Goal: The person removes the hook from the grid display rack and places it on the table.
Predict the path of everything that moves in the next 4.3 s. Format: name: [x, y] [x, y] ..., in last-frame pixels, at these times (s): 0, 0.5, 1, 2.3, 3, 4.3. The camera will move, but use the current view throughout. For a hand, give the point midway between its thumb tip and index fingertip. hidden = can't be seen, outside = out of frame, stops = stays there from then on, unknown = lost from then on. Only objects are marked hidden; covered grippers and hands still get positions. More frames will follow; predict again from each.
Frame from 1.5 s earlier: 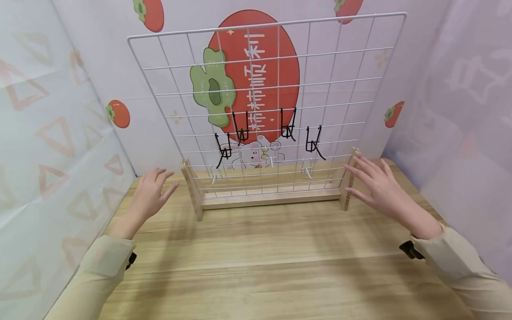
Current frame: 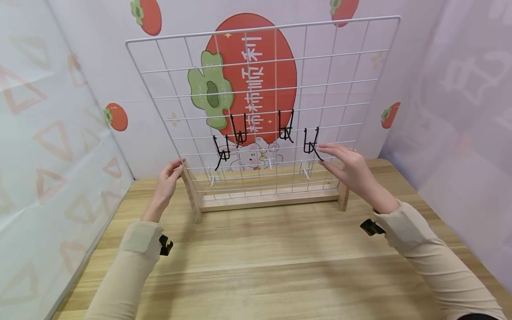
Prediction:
black wire hook: [310, 146] [310, 147] [311, 142] [326, 162] [328, 181] [333, 204]
right hand: [320, 157] [319, 157] [323, 148] [341, 169] [339, 188] [338, 208]

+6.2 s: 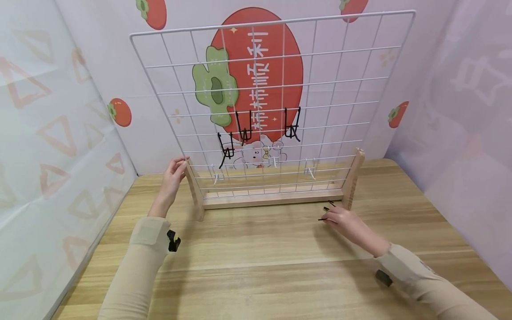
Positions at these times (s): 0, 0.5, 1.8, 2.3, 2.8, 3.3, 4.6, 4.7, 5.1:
black wire hook: [328, 212] [325, 213] [320, 224] [331, 218] stops
right hand: [325, 222] [320, 225] [319, 218] [323, 203] [324, 191] [322, 182] [314, 179] stops

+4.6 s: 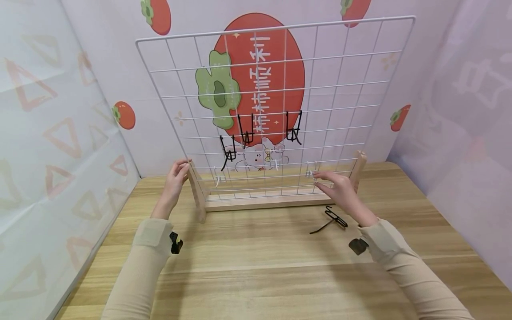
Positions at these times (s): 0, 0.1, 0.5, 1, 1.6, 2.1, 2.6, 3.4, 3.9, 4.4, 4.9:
small white wire hook: [311, 173] [311, 173] [309, 174] [308, 173] [311, 168] [312, 168] [312, 174] [310, 191] [308, 199] [310, 204] [311, 207]
right hand: [316, 181] [315, 182] [314, 181] [315, 176] [317, 172] [318, 172] [319, 177] [315, 195] [314, 202] [313, 206] [315, 210]

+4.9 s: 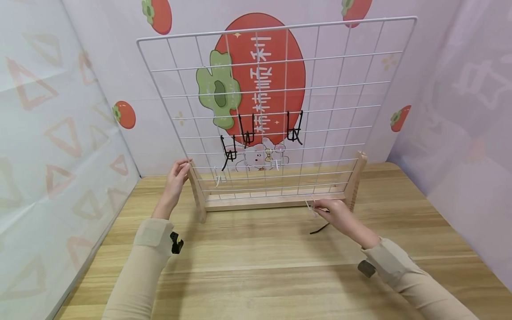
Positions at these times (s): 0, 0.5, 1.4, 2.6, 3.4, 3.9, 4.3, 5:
small white wire hook: [311, 207] [312, 210] [308, 211] [304, 216] [307, 220] stops
right hand: [315, 210] [316, 212] [311, 217] [303, 223] [302, 219] [305, 208] [308, 192] [308, 167]

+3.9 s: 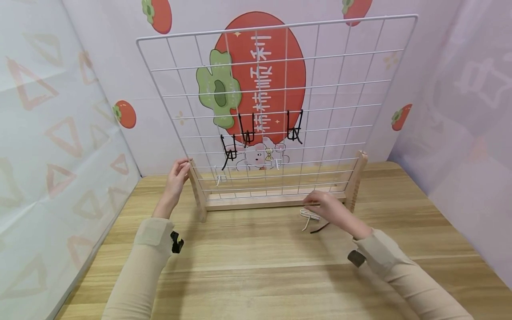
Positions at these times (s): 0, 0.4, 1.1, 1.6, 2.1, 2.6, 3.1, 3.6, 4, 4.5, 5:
black wire hook: [294, 132] [294, 132] [294, 132] [294, 132] [294, 132] [294, 132] [294, 132] [295, 130] [295, 128] [295, 133] [295, 143]
right hand: [305, 208] [308, 191] [309, 166] [309, 149] [303, 142] [298, 141] [298, 134] [300, 130] [302, 129] [302, 135] [303, 147]

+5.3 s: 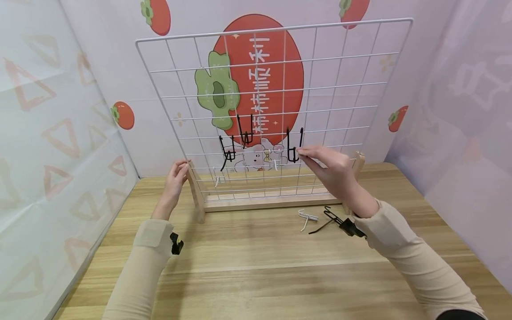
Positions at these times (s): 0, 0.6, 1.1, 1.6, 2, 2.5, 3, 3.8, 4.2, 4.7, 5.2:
black wire hook: [294, 151] [298, 168] [295, 182] [290, 193] [287, 200] [286, 206] [289, 210] [290, 212] [290, 213] [285, 215] [284, 216]
right hand: [300, 156] [305, 174] [302, 188] [294, 199] [291, 206] [288, 211] [290, 213] [290, 213] [289, 215] [286, 220] [284, 224]

